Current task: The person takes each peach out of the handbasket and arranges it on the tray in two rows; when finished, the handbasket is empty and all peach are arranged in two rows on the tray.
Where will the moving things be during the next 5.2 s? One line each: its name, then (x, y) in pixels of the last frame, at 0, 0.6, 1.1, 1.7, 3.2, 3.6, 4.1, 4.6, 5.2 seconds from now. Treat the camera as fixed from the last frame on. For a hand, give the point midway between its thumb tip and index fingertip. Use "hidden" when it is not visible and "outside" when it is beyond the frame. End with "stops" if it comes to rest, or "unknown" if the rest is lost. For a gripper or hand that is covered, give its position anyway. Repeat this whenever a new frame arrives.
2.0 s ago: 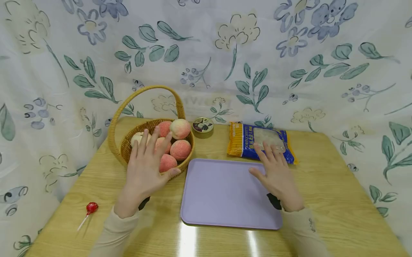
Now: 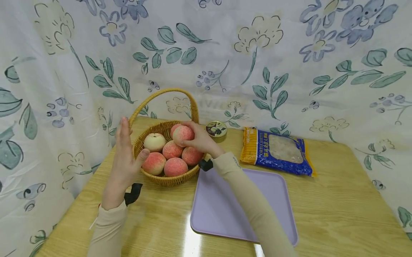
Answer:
pink and cream peach: (183, 136) (208, 138) (217, 165) (212, 170) stops
pink and cream peach: (192, 154) (192, 154) (192, 154) (192, 154) (190, 152) (190, 152) (189, 149) (190, 151) (199, 139)
right hand: (176, 133) (202, 136) (211, 161) (207, 166) (179, 149) (182, 150) (182, 145) (183, 150) (191, 139)

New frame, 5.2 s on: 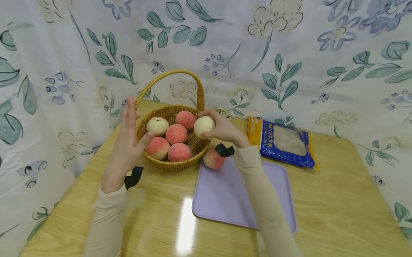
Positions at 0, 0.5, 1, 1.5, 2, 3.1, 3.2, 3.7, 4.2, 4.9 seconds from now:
pink and cream peach: (204, 126) (236, 142) (236, 159) (236, 161) (238, 162) stops
right hand: (196, 126) (229, 141) (227, 157) (227, 159) (232, 156) (179, 122) (174, 122) (164, 132) (166, 136) (166, 130)

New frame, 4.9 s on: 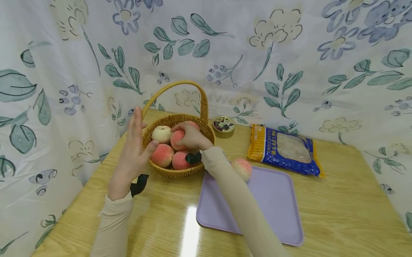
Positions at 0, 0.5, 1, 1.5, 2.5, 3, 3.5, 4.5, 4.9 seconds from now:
pink and cream peach: (179, 139) (208, 130) (252, 142) (271, 162) (265, 175) stops
pink peach: (182, 161) (182, 161) (182, 161) (182, 161) (182, 161) (182, 161) (182, 161) (185, 153) (222, 136)
right hand: (169, 138) (202, 123) (247, 135) (266, 155) (259, 163) (250, 144) (186, 143) (177, 151) (215, 132)

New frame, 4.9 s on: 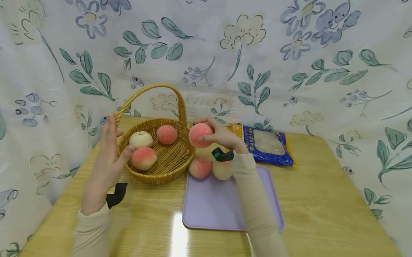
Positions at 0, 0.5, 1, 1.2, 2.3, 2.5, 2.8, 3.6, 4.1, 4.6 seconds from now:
pink peach: (201, 135) (259, 148) (268, 162) (268, 164) (262, 169) stops
right hand: (193, 132) (252, 142) (261, 157) (260, 161) (255, 154) (240, 148) (195, 138) (132, 148) (133, 164) (138, 151)

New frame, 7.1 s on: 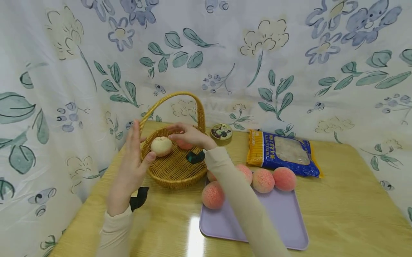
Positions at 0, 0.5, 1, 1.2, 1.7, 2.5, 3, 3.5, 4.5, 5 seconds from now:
cream peach with pink blush: (161, 146) (158, 149) (157, 163) (158, 167) (159, 169) (201, 152) (232, 178) (239, 197) (240, 201) (240, 201)
right hand: (164, 131) (151, 136) (151, 156) (146, 159) (148, 161) (191, 141) (221, 169) (222, 196) (216, 174) (180, 123)

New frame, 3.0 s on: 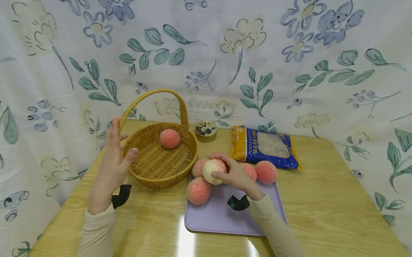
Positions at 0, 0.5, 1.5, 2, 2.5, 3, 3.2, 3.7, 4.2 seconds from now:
cream peach with pink blush: (214, 171) (221, 189) (221, 193) stops
pink peach: (170, 138) (170, 138) (170, 138) (170, 138) (168, 140) (164, 143) (164, 137) (197, 144) (240, 176)
right hand: (205, 165) (206, 191) (199, 169) (162, 121) (153, 128) (152, 141) (153, 135) (186, 140) (229, 172)

